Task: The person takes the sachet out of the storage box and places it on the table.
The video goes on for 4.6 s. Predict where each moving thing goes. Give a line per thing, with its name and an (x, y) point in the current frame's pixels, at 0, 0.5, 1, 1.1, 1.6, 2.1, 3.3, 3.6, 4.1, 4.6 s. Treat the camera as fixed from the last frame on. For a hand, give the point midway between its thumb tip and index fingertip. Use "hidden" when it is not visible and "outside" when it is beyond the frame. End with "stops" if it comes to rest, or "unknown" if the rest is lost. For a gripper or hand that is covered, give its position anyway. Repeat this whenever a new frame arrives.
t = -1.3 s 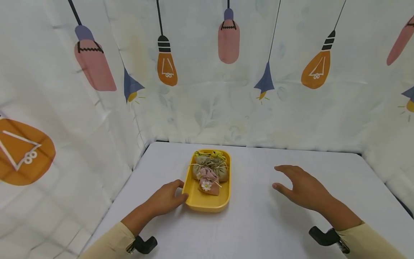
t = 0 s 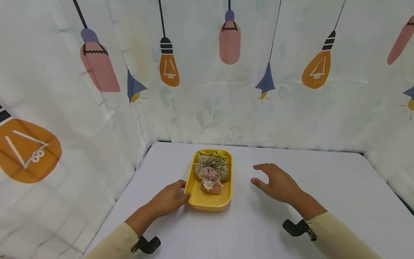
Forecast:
right hand: (247, 176) (238, 177) (232, 178) (230, 178) (225, 179) (219, 180) (209, 181) (208, 181) (208, 178) (214, 173)

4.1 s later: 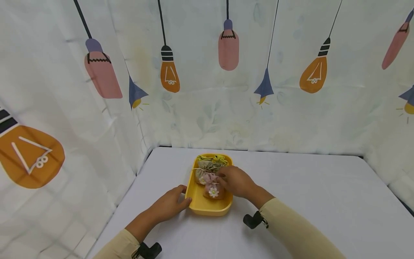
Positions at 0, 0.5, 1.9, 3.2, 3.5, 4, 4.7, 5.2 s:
pink sachet with white flower: (214, 189) (219, 183) (249, 177) (273, 176) (282, 177) (292, 179) (307, 183) (309, 189)
right hand: (209, 182) (214, 177) (245, 168) (274, 166) (283, 167) (295, 169) (309, 173) (312, 173)

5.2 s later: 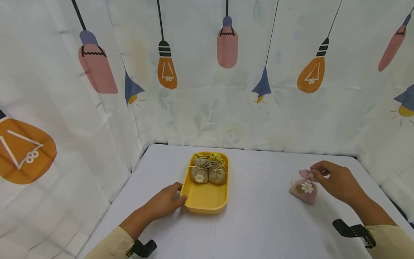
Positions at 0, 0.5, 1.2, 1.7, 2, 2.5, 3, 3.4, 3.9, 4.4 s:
right hand: (308, 172) (291, 170) (275, 168) (266, 169) (261, 169) (253, 169) (245, 169) (240, 169) (233, 170) (227, 170)

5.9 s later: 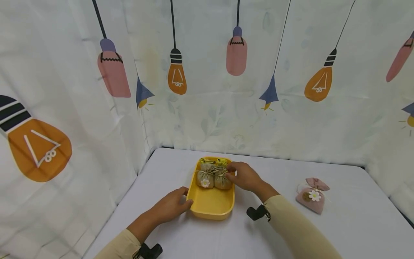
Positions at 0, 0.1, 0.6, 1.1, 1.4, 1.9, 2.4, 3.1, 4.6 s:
plain olive sachet: (223, 179) (223, 179) (223, 179) (224, 176) (226, 171) (246, 167) (260, 167) (275, 170) (289, 185)
right hand: (219, 175) (218, 175) (218, 176) (225, 170) (230, 164) (246, 159) (261, 158) (275, 161) (289, 167)

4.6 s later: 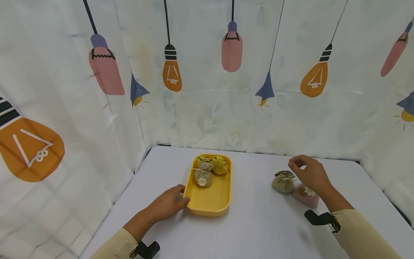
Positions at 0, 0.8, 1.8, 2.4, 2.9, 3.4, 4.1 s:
right hand: (285, 163) (264, 164) (243, 168) (232, 170) (227, 170) (221, 171) (214, 171)

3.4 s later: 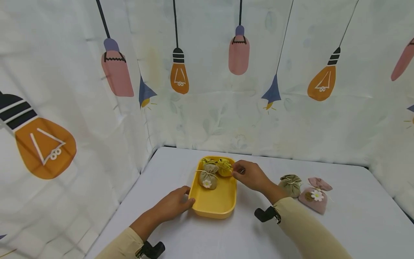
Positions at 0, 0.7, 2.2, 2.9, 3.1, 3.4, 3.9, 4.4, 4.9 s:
gray-green sachet with white flower: (208, 178) (208, 178) (208, 177) (213, 181) (218, 180) (223, 176) (230, 170) (239, 167) (249, 167)
right hand: (226, 173) (219, 173) (209, 173) (208, 172) (212, 171) (217, 167) (226, 159) (237, 156) (248, 156)

